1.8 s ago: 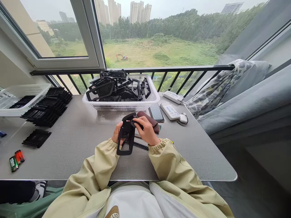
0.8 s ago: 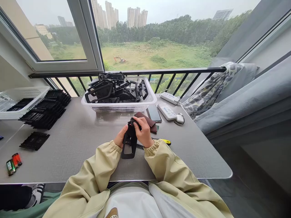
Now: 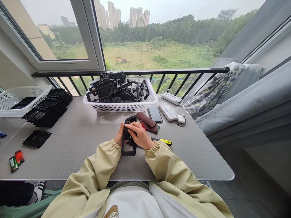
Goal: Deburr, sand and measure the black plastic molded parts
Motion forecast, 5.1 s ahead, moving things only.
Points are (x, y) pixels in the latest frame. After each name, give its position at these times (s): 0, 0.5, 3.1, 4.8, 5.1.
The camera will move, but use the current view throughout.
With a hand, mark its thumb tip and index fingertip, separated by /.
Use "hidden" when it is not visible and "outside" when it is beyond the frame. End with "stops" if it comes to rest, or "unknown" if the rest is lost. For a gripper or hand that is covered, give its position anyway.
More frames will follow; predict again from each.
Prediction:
black molded plastic frame: (129, 136) hidden hidden (123, 121) (127, 124)
crumpled black cloth: (131, 131) (127, 139) (133, 131) hidden (149, 113)
right hand: (128, 130)/(122, 127) (125, 136)/(118, 138) (133, 130)/(129, 129) unknown

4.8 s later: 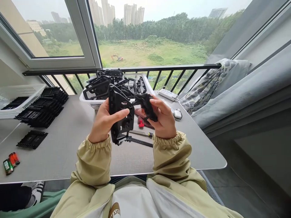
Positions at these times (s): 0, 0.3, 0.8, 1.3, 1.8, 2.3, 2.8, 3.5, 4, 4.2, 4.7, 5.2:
black molded plastic frame: (121, 116) (126, 119) (128, 118) (125, 116) (129, 120) (127, 117) (127, 119) (133, 118) (132, 120) (132, 121) (131, 113) (131, 118)
crumpled black cloth: hidden (147, 107) (144, 111) (144, 114) (151, 115) (149, 116) (149, 116) (153, 110) (149, 112) (147, 109) (153, 106) (142, 107)
left hand: (118, 105)/(116, 98) (124, 107)/(123, 102) (131, 114)/(133, 104) (128, 111)/(130, 106) (131, 112)/(134, 106) (126, 105)/(128, 101) (127, 106)/(128, 102) (140, 114)/(137, 114) (138, 113)/(136, 109) (138, 114)/(137, 102) (135, 113)/(133, 97) (135, 112)/(132, 97)

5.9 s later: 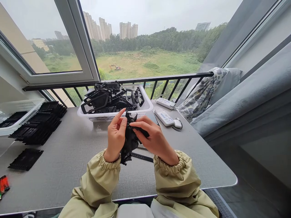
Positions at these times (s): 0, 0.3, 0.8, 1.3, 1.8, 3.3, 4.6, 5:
black molded plastic frame: (129, 138) (129, 139) (123, 140) (123, 140) (124, 139) (127, 140) (123, 138) (123, 137)
crumpled black cloth: (141, 131) (142, 131) (134, 144) (133, 150) (138, 137) (147, 135) (144, 140) (140, 141)
left hand: (127, 118)/(125, 109) (127, 118)/(126, 110) (121, 116)/(118, 109) (115, 114)/(112, 108) (114, 114)/(115, 108) (119, 114)/(120, 112) (104, 111)/(104, 111) (106, 111)/(103, 112)
right hand: (136, 128)/(129, 127) (137, 129)/(130, 128) (130, 141)/(124, 141) (127, 148)/(122, 148) (131, 134)/(127, 134) (139, 128)/(137, 128) (135, 136)/(132, 136) (132, 141)/(128, 142)

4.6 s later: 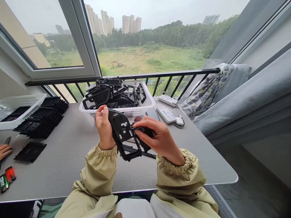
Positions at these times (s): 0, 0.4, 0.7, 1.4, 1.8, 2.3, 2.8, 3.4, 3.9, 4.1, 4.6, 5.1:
black molded plastic frame: (124, 133) (123, 133) (122, 131) (123, 131) (124, 134) (127, 137) (126, 137) (126, 135) (122, 133) (118, 131) (118, 129) (116, 127)
crumpled black cloth: (145, 135) (141, 137) (136, 136) (143, 133) (144, 131) (144, 131) (145, 134) (142, 129) (144, 137) (148, 144) (151, 143) (145, 143)
left hand: (105, 106)/(104, 107) (107, 107)/(104, 108) (107, 106)/(104, 108) (109, 107)/(105, 108) (107, 106)/(106, 106) (112, 107)/(113, 107) (112, 107)/(113, 107) (106, 107)/(107, 107) (102, 108)/(102, 108) (99, 108)/(101, 110) (97, 109)/(98, 111) (92, 111)/(92, 111)
right hand: (136, 131)/(133, 131) (132, 137)/(129, 137) (130, 134)/(127, 135) (135, 130)/(133, 131) (137, 126)/(135, 126) (136, 124)/(133, 122) (136, 129)/(133, 128) (136, 127)/(130, 124) (136, 134)/(132, 132) (138, 139)/(134, 138) (139, 140)/(135, 141) (135, 141)/(130, 141)

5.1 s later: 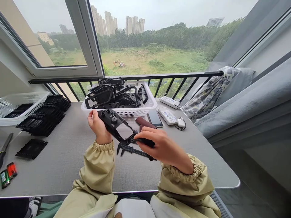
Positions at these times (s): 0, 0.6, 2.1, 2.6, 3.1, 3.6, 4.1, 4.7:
black molded plastic frame: (117, 127) (125, 134) (112, 145) (118, 155) (120, 159) (120, 160) (119, 159) (122, 130)
crumpled black cloth: (146, 144) (150, 137) (129, 122) stops
black caliper: (136, 151) (136, 151) (133, 144) (134, 136) (134, 141) (133, 141) (134, 141) (149, 128)
left hand: (95, 110)/(94, 110) (108, 107)/(109, 106) (107, 125)/(110, 127) (118, 131)/(117, 132) (123, 135)/(122, 134) (123, 135)/(121, 134) (124, 136)/(124, 136) (111, 130)/(108, 129)
right hand: (137, 141)/(133, 141) (144, 133)/(140, 132) (138, 147)/(134, 143) (135, 138)/(134, 134) (133, 143)/(132, 138) (132, 145)/(129, 137) (133, 144)/(130, 136) (146, 133)/(147, 126)

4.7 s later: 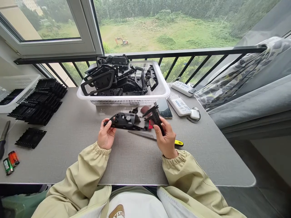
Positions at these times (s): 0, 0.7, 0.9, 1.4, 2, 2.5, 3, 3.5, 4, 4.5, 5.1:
black molded plastic frame: (125, 122) (130, 130) (130, 131) (128, 141) (120, 124) (120, 124) (122, 127) (115, 128) (116, 133) (117, 134) (124, 137)
black caliper: (157, 120) (142, 132) (142, 131) (142, 128) (143, 128) (144, 128) (146, 125) (144, 127) (143, 128) (143, 128) (146, 135)
left hand: (112, 121)/(108, 120) (124, 137)/(127, 121) (125, 137)/(123, 123) (133, 137)/(129, 131) (118, 125)/(115, 125) (121, 127)/(120, 122) (124, 131)/(125, 124) (128, 134)/(126, 131) (129, 137)/(128, 132) (131, 138)/(129, 130) (137, 146)/(138, 132)
right hand: (153, 126)/(154, 117) (140, 135)/(137, 127) (140, 134)/(138, 126) (141, 132)/(140, 124) (143, 131)/(141, 124) (143, 131)/(141, 123) (146, 129)/(145, 123) (143, 131)/(142, 125) (142, 131)/(139, 125) (142, 131)/(139, 125) (144, 130)/(140, 123)

